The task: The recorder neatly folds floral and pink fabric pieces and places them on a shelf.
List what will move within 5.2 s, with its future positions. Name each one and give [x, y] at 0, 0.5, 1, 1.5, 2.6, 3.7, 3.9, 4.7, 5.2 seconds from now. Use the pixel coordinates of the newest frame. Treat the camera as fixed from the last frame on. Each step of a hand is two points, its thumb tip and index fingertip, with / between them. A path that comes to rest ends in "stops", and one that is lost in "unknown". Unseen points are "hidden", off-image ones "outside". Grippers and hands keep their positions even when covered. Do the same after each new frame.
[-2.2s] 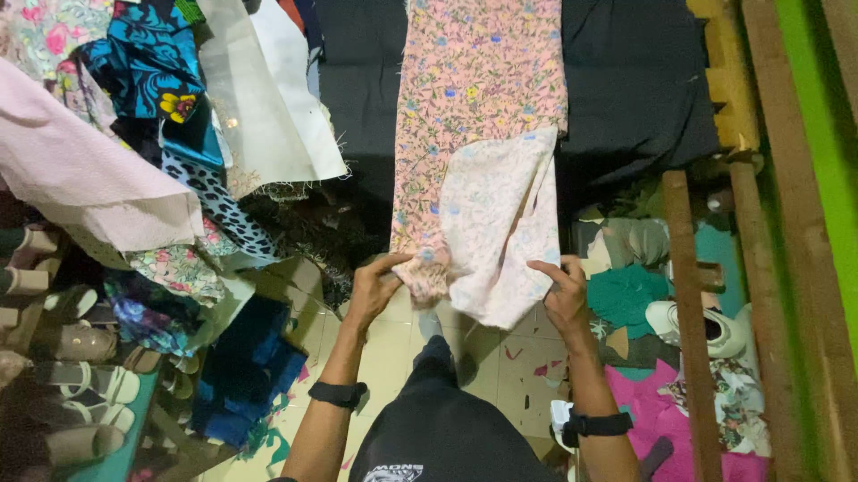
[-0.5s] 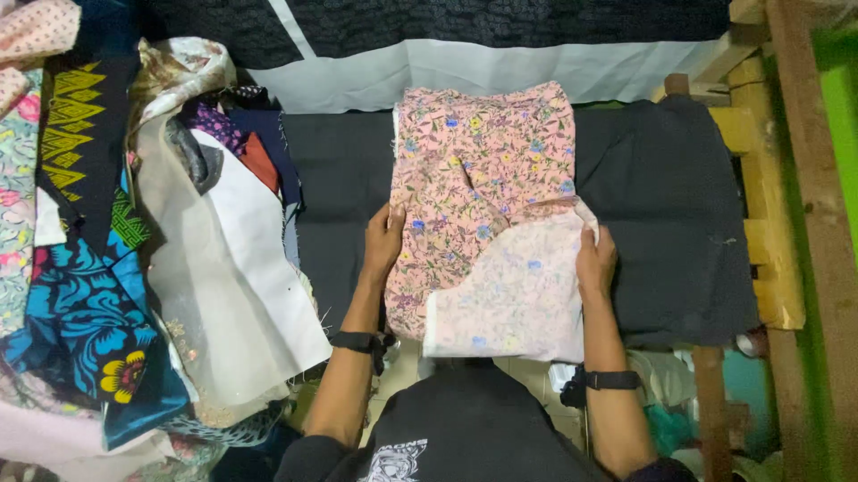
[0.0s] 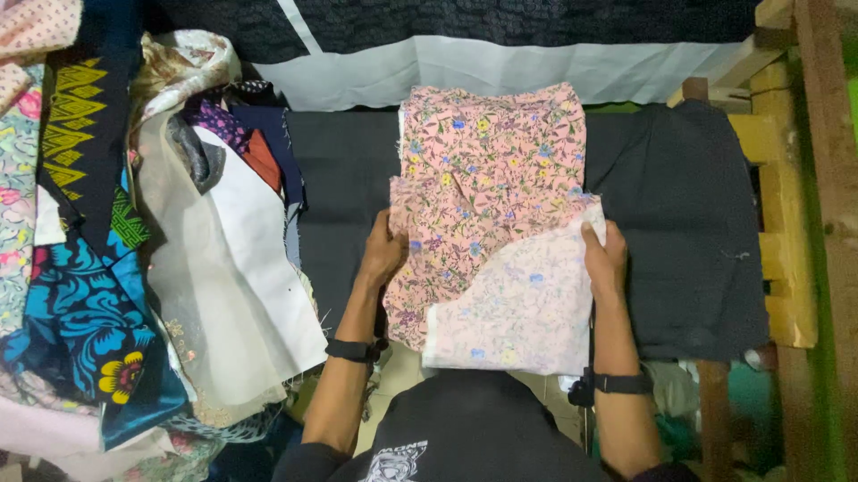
pink floral fabric: [493, 230] [488, 232] [487, 233] [488, 251] [472, 288] [471, 231] [470, 232] [472, 284] [461, 336]
left hand: [406, 229]/[400, 211] [414, 260]/[394, 220] [460, 333]/[437, 285] [421, 345]/[456, 330] [409, 343]/[414, 331] [437, 328]/[434, 271] [433, 341]/[433, 275] [399, 355]/[424, 329] [390, 382]/[391, 381]
right hand: [584, 228]/[591, 225] [562, 251]/[600, 226] [503, 299]/[526, 259] [527, 373]/[504, 327] [545, 367]/[546, 343] [501, 290]/[507, 262] [512, 340]/[509, 277] [526, 366]/[506, 334] [535, 397]/[518, 380]

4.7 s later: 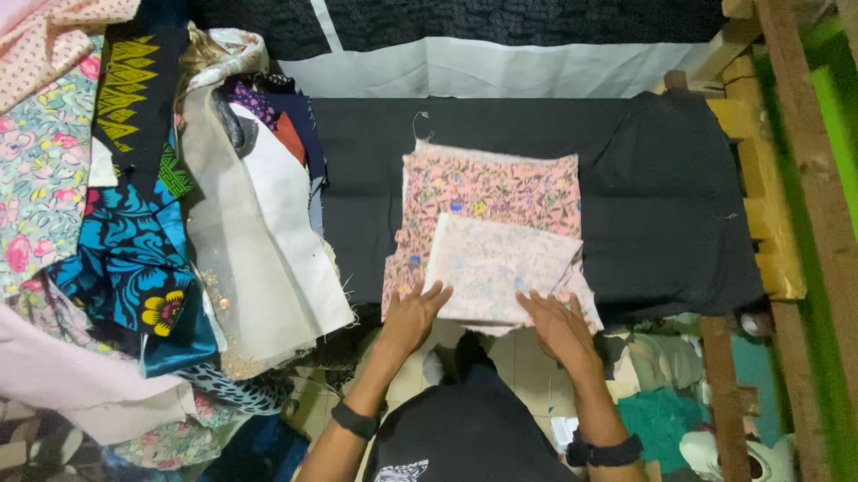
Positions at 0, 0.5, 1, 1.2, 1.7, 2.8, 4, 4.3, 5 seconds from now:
pink floral fabric: [491, 241] [484, 280] [488, 245] [490, 236] [486, 228] [486, 226] [485, 231] stops
left hand: [423, 310]/[447, 284] [420, 322]/[420, 322] [456, 276]/[466, 215] [434, 226]/[446, 198] [454, 238]/[442, 220] [463, 215]/[452, 188] [437, 209]/[434, 187] [472, 248]/[454, 208] [472, 241]/[443, 203]
right hand: [545, 318]/[523, 290] [557, 336]/[539, 325] [556, 247]/[553, 231] [546, 221]/[542, 207] [530, 209]/[537, 193] [509, 235]/[519, 204] [528, 198]/[528, 185] [492, 251]/[507, 219] [492, 246]/[512, 210]

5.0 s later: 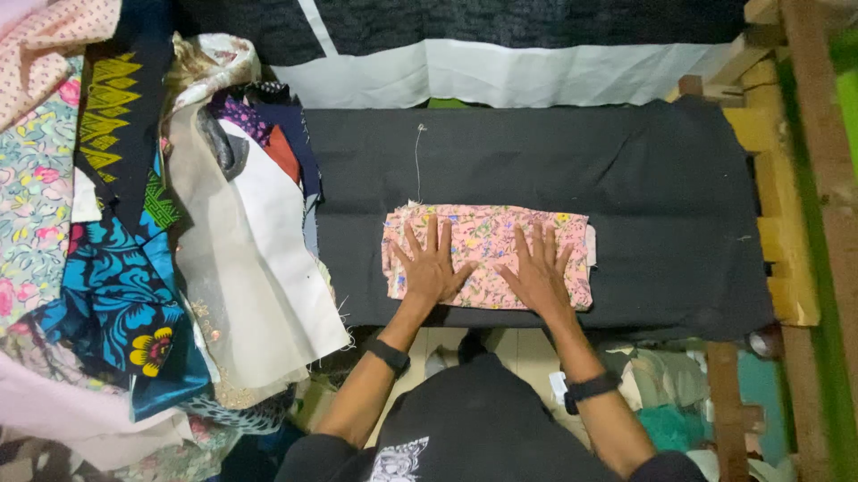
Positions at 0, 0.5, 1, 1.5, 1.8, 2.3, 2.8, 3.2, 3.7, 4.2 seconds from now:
pink floral fabric: [487, 257] [490, 254] [500, 248] [522, 249] [524, 245] [546, 198] [529, 255] [489, 286] [487, 283] [504, 262]
left hand: [474, 264]/[445, 222] [486, 232]/[488, 208] [498, 230]/[489, 205] [500, 229]/[481, 217] [502, 225]/[489, 228] [511, 192]/[514, 182] [488, 260]/[477, 199] [440, 287]/[453, 269] [449, 326]/[451, 293] [474, 260]/[440, 223]
right hand: [495, 269]/[517, 230] [519, 301]/[509, 310] [505, 271]/[537, 269] [559, 254]/[565, 228] [562, 236]/[554, 218] [591, 204]/[573, 178] [557, 273]/[555, 259] [530, 316]/[518, 292] [532, 329]/[526, 309] [547, 274]/[571, 263]

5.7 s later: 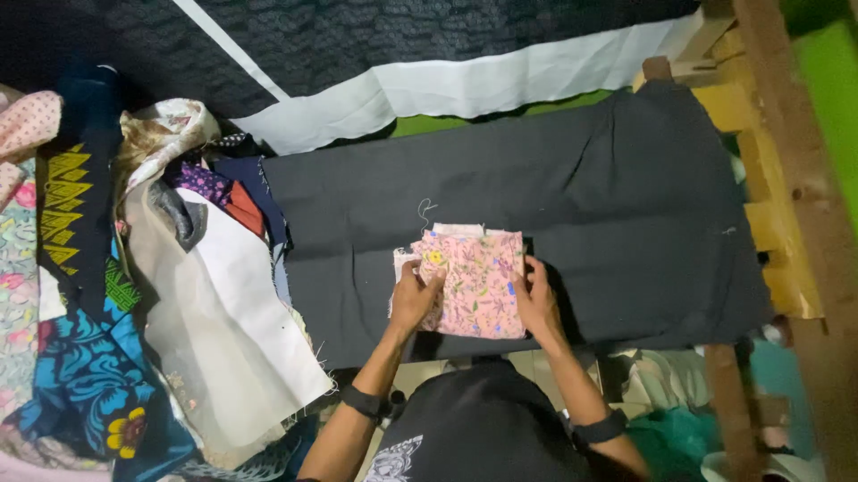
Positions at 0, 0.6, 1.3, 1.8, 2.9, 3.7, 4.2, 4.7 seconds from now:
pink floral fabric: [469, 283] [516, 285] [581, 336] [709, 345] outside outside outside outside
left hand: [443, 273]/[419, 266] [474, 265]/[490, 264] [533, 285]/[560, 288] [635, 288]/[645, 251] outside outside outside outside
right hand: [514, 280]/[527, 260] [567, 280]/[573, 260] [644, 375]/[670, 363] [701, 435]/[812, 433] outside outside outside outside

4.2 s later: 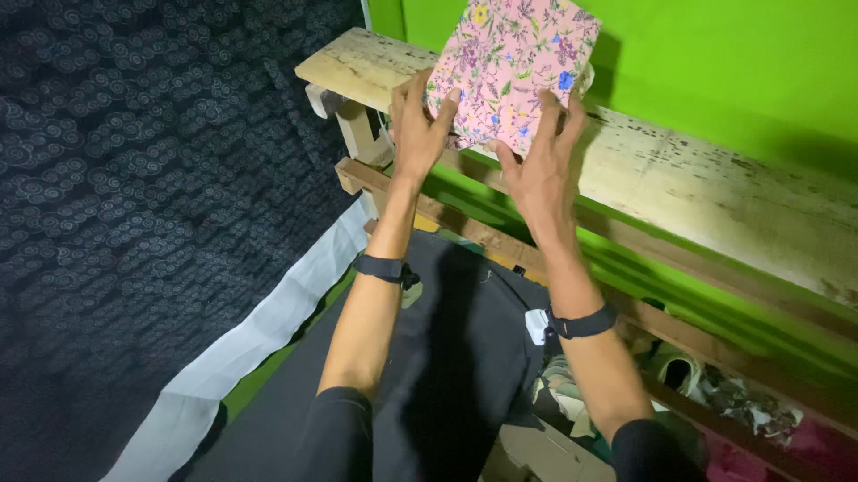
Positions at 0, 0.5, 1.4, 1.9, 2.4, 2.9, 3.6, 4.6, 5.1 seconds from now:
pink floral fabric: [512, 74] [507, 78] [515, 94] [520, 116] hidden hidden hidden hidden hidden
left hand: [456, 98]/[434, 75] [489, 145]/[457, 105] [503, 153]/[477, 110] [438, 370]/[413, 347] outside outside unknown
right hand: [494, 147]/[548, 91] [497, 171]/[539, 123] [524, 200]/[533, 144] [471, 358]/[462, 327] outside outside unknown

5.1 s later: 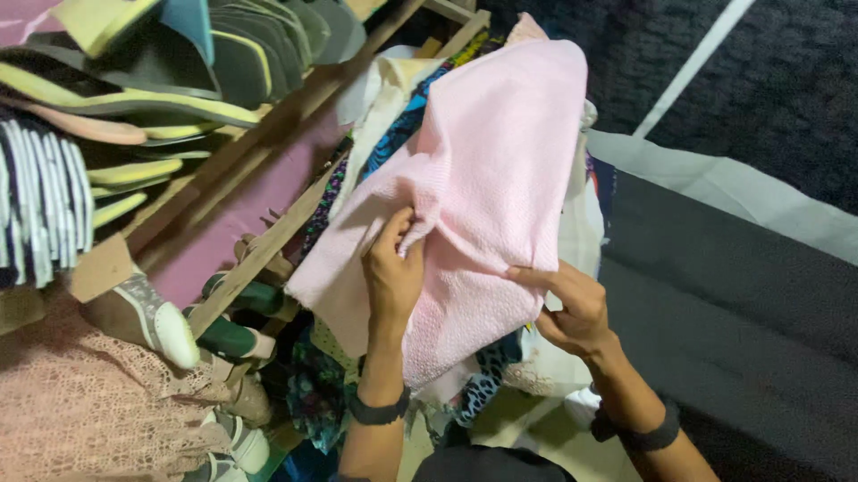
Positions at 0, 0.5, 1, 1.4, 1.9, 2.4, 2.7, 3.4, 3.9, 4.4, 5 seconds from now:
plain light pink fabric: [463, 221] [547, 256] [569, 294] [585, 316] [561, 288] [712, 288] [693, 385] outside [814, 362] [760, 354] [837, 333]
left hand: [425, 241]/[403, 206] [699, 415]/[752, 399] [701, 440]/[701, 407] [548, 332]/[558, 317] [725, 401]/[757, 385] [541, 307]/[566, 280] [699, 377]/[743, 353] [857, 416]/outside [808, 313]/[787, 278] [729, 418]/[745, 394] [829, 322]/[815, 317]
right hand: [520, 295]/[514, 273] [669, 367]/[664, 345] outside outside [666, 350]/[667, 335] [729, 306]/[762, 276] [740, 393]/[810, 334] outside outside [796, 439]/[798, 388] outside

